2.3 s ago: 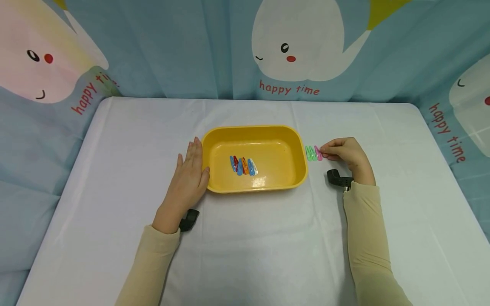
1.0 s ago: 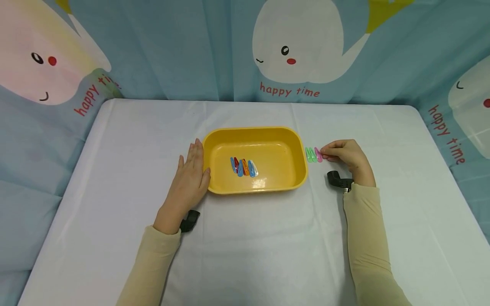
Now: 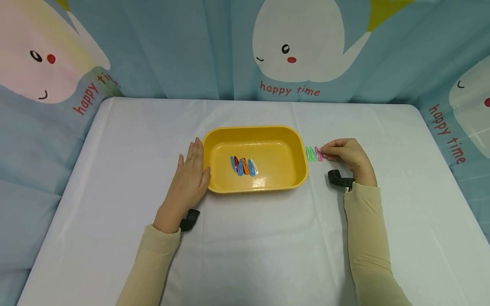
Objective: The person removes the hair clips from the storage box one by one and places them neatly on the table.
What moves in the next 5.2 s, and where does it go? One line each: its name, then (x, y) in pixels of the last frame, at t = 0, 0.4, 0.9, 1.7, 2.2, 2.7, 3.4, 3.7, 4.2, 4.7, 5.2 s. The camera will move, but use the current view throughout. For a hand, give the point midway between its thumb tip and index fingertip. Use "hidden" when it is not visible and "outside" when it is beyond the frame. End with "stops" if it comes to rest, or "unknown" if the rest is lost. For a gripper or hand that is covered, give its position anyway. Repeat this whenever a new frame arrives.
right hand: (319, 149) (320, 145) (318, 141) (297, 142) (275, 146) (260, 151) (251, 159) (250, 163) stops

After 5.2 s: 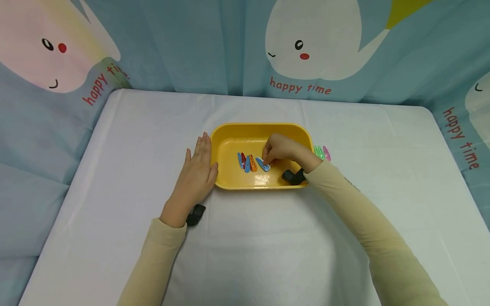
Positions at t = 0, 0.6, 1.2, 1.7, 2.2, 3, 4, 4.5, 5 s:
white hair clip: (266, 165) (266, 162) (265, 162) (265, 160) (264, 158) (279, 153) (301, 150) (308, 147) (316, 145)
right hand: (260, 163) (259, 160) (259, 160) (260, 159) (261, 157) (279, 152) (301, 151) (308, 149) (316, 147)

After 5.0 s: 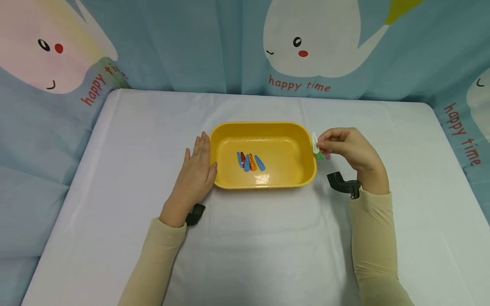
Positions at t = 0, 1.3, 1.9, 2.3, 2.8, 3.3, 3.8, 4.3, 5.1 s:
white hair clip: (315, 144) (333, 146) (334, 150) stops
right hand: (316, 145) (332, 146) stops

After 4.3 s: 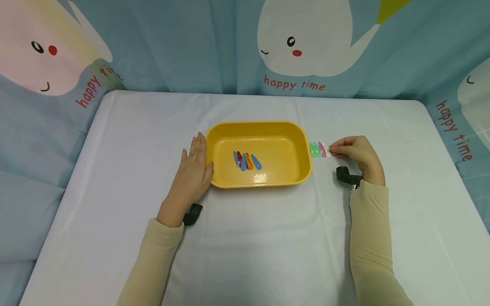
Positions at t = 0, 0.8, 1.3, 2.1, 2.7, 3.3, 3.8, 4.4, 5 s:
right hand: (327, 149) (328, 147) (330, 143) (310, 136) (273, 140) (255, 147) (253, 151) (253, 157) (253, 159)

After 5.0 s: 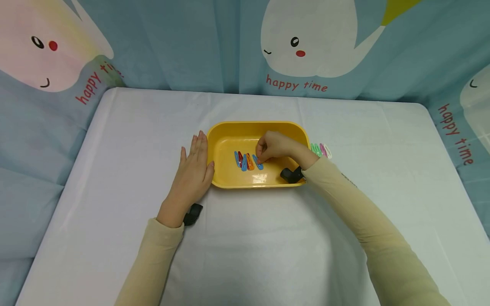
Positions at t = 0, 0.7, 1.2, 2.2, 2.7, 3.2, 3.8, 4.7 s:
blue hair clip: (258, 162) (260, 162) (262, 163) (264, 162) (271, 158) (279, 157) (288, 158) (296, 156)
right hand: (254, 160) (255, 160) (257, 161) (258, 161) (266, 157) (277, 155) (287, 156) (295, 155)

